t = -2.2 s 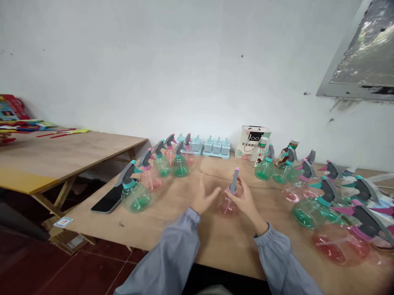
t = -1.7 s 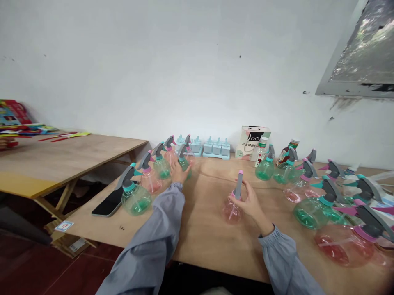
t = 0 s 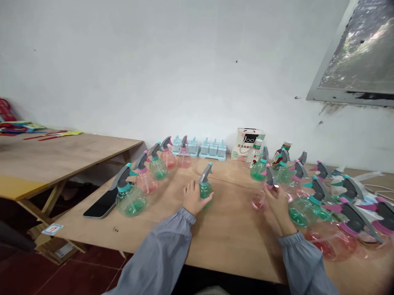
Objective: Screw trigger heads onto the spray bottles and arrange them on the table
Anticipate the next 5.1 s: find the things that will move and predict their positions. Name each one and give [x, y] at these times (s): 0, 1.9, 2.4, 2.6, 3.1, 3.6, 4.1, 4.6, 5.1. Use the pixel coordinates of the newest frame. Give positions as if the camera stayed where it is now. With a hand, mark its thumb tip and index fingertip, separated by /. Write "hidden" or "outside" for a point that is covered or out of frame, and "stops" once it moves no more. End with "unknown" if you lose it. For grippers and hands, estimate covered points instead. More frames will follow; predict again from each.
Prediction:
pink spray bottle with grey trigger: [263, 194] [269, 185] stops
green spray bottle with grey trigger: [205, 188] [227, 206] [228, 206] [226, 207] [225, 207] [224, 206] [223, 206] [253, 212] [278, 208]
pink spray bottle with grey trigger: [183, 156] [192, 167] [197, 189] stops
left hand: [210, 192]/[201, 186] [194, 163]/[193, 162] [200, 183]/[199, 181] [200, 184]/[198, 182] [202, 185]/[200, 180] [202, 185]/[201, 181] stops
right hand: [263, 185]/[265, 183] [226, 195]/[232, 180] [225, 194]/[228, 183] [223, 195]/[229, 182] [222, 196]/[226, 183] [221, 196]/[225, 186] [221, 196]/[224, 185] [254, 203]/[254, 193] [290, 206]/[305, 199]

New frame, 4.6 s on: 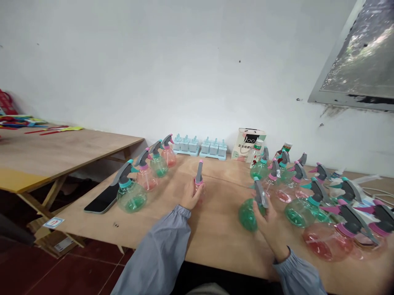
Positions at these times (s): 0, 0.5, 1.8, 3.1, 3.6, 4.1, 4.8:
green spray bottle with grey trigger: [252, 211] [277, 207] stops
pink spray bottle with grey trigger: [198, 188] [199, 188] [232, 207] [256, 227] [299, 237] [296, 234] [296, 234]
green spray bottle with grey trigger: [130, 193] [130, 193] hidden [185, 201] [185, 200] [195, 201] [216, 205]
right hand: [253, 202]/[253, 192] [288, 206]/[303, 199] [227, 186]/[227, 185] [252, 205]/[251, 198] [297, 213]/[323, 209] unknown

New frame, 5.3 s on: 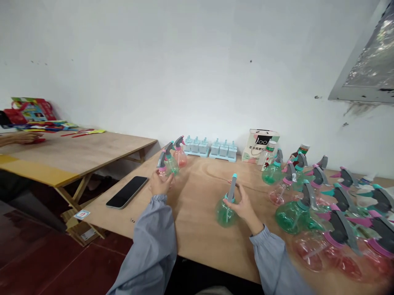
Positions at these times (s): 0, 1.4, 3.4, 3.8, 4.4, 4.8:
green spray bottle with grey trigger: [227, 208] [229, 204] [251, 167] stops
pink spray bottle with grey trigger: [163, 173] [171, 173] [230, 197] [230, 203] stops
green spray bottle with grey trigger: [172, 162] [172, 162] [172, 162] [168, 159] [196, 174] [197, 175]
left hand: [172, 172]/[161, 168] [179, 174]/[169, 168] unknown
right hand: [224, 197]/[229, 185] [228, 191]/[234, 181] [226, 188]/[233, 175] [228, 192]/[231, 185] [230, 189]/[238, 186] [231, 188]/[238, 185]

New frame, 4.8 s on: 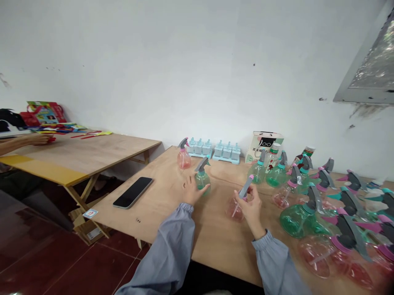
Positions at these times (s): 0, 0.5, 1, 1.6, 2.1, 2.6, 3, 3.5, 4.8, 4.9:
pink spray bottle with grey trigger: [237, 205] [240, 204] [258, 189] [260, 183] stops
green spray bottle with grey trigger: [201, 177] [202, 177] [210, 185] [221, 198] [235, 204] [238, 208] [243, 213] [252, 218] [266, 217] [266, 215]
pink spray bottle with grey trigger: [184, 157] [184, 157] [184, 157] [184, 157] [184, 157] [186, 158] [197, 181] [197, 184] [210, 201] [211, 200]
right hand: [235, 190]/[242, 188] [239, 190]/[245, 186] [256, 177]/[258, 174] [226, 194]/[237, 176] [234, 191]/[234, 182] [239, 187]/[239, 190] [249, 190]/[247, 198] [252, 191]/[252, 194] [260, 216]/[274, 207] [261, 216]/[275, 208]

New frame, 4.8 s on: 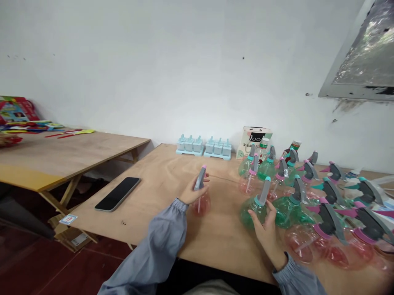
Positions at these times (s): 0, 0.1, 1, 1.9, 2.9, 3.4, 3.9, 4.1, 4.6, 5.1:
green spray bottle with grey trigger: [254, 210] [254, 208] [254, 209] [254, 209] [243, 209] [233, 210] [227, 210] [219, 209] [211, 203] [212, 202]
pink spray bottle with grey trigger: [200, 197] [201, 196] [200, 199] [201, 198] [179, 163] [176, 157] [175, 152] stops
left hand: [209, 185]/[208, 172] [209, 186]/[210, 175] [205, 189]/[210, 185] [207, 187]/[211, 176] [181, 159]/[175, 157] [180, 159]/[170, 154] [181, 152]/[174, 149] [206, 187]/[209, 169] [221, 198]/[221, 180] [216, 194]/[217, 186]
right hand: [250, 209]/[263, 200] [250, 210]/[263, 200] [249, 210]/[262, 201] [249, 211]/[262, 201] [239, 217]/[250, 199] [230, 224]/[242, 199] [224, 227]/[233, 201] [216, 226]/[225, 199] [223, 212]/[230, 189] [241, 185]/[260, 176]

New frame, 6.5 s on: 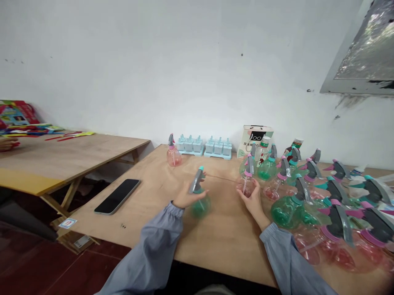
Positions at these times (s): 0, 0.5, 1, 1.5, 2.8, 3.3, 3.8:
green spray bottle with grey trigger: [246, 165] [246, 165] [246, 165] [246, 165] [244, 183] [244, 195] [243, 195]
pink spray bottle with grey trigger: [246, 184] [239, 190] [235, 195] [222, 208] [211, 210] [207, 202] [204, 200]
green spray bottle with grey trigger: [199, 199] [164, 171] [163, 166] stops
left hand: [206, 191]/[205, 174] [172, 161]/[167, 158] [166, 153]/[153, 148] [228, 214]/[222, 177] [220, 204]/[223, 188] [213, 195]/[215, 191] [207, 191]/[209, 190]
right hand: [238, 189]/[253, 179] [230, 198]/[244, 184] [226, 207]/[240, 190] [217, 229]/[223, 196] [238, 189]/[254, 182] [239, 204]/[253, 193] [238, 205]/[252, 193]

